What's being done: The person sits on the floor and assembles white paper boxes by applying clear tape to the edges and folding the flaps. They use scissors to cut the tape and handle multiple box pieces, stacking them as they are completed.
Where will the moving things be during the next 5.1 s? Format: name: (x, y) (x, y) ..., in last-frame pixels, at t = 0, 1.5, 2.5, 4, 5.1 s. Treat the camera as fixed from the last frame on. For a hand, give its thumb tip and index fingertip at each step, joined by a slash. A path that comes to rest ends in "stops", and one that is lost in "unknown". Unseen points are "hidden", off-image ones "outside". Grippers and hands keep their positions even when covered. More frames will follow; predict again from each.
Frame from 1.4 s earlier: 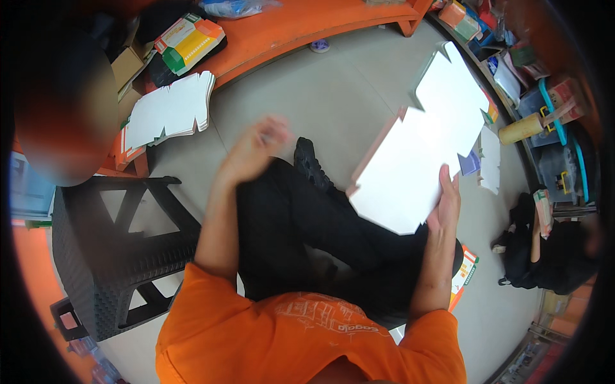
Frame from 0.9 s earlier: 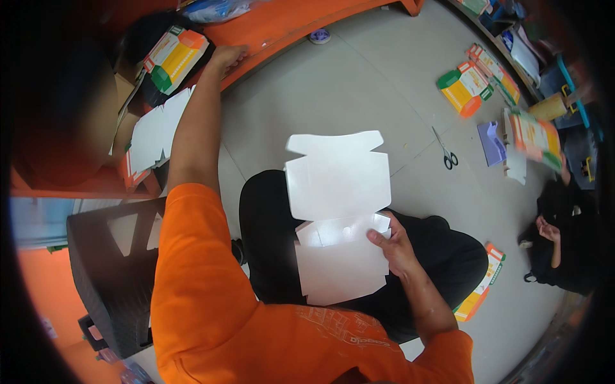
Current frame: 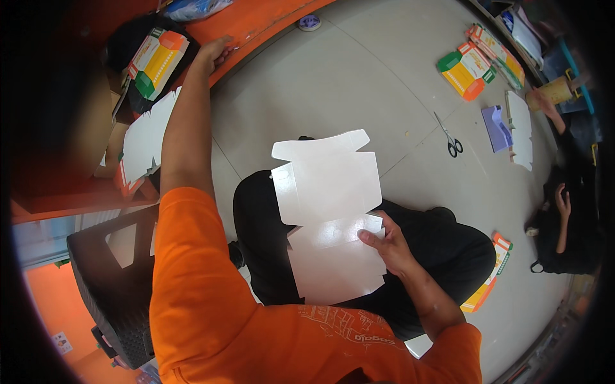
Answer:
stack of flat white box blanks: (330, 215) (327, 215) (328, 237) (333, 247) (337, 247)
small piece of clear tape: hidden (221, 43) (298, 122) (319, 159) (331, 183)
left hand: (233, 39)/(232, 43) (226, 42)/(225, 42) (297, 132)/(296, 134) (316, 156)/(315, 154) (316, 195)/(318, 185)
right hand: (360, 233)/(360, 217) (358, 232)/(357, 217) (359, 262)/(363, 239) (362, 269)/(368, 244) (362, 264)/(368, 244)

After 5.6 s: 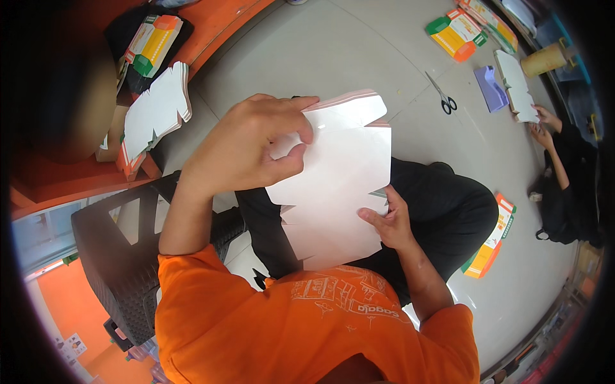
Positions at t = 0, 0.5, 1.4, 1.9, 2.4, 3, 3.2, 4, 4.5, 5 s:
stack of flat white box blanks: (332, 186) (330, 188) (325, 184) (354, 161) (371, 74) (422, 69) (430, 103) (424, 143) (393, 162) (391, 160)
left hand: (299, 143)/(297, 135) (317, 123)/(293, 108) (315, 99)/(312, 113) (322, 95)/(323, 89) (266, 74)/(281, 60) (339, 127)/(339, 104) (319, 104)/(289, 58) (241, 22)/(243, 20) (235, 8)/(235, 13) (232, 7)/(232, 11)
right hand: (360, 211)/(364, 192) (359, 210)/(363, 192) (358, 206)/(361, 186) (394, 169)/(394, 147) (541, 106)/(548, 97) (476, 96)/(480, 83) (477, 120)/(485, 98) (470, 132)/(475, 103) (427, 139)/(428, 118) (424, 138)/(426, 119)

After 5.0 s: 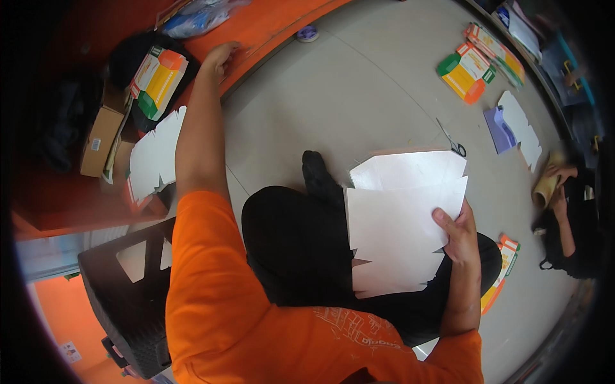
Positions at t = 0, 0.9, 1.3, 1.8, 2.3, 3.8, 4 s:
stack of flat white box blanks: (402, 228) (369, 231) (364, 240) (370, 242) (373, 240) (376, 241) (378, 245)
small piece of clear tape: hidden (293, 45) (360, 126) (355, 144) (363, 160) (366, 199) hidden
left hand: (238, 46)/(238, 50) (293, 50)/(295, 54) (356, 140)/(355, 142) (355, 172)/(349, 170) (363, 174)/(357, 171) (331, 218)/(344, 202) (344, 181)/(342, 169)
right hand: (435, 210)/(438, 183) (401, 213)/(401, 186) (393, 232)/(395, 200) (397, 234)/(399, 202) (398, 230)/(400, 201) (398, 230)/(399, 201) unknown

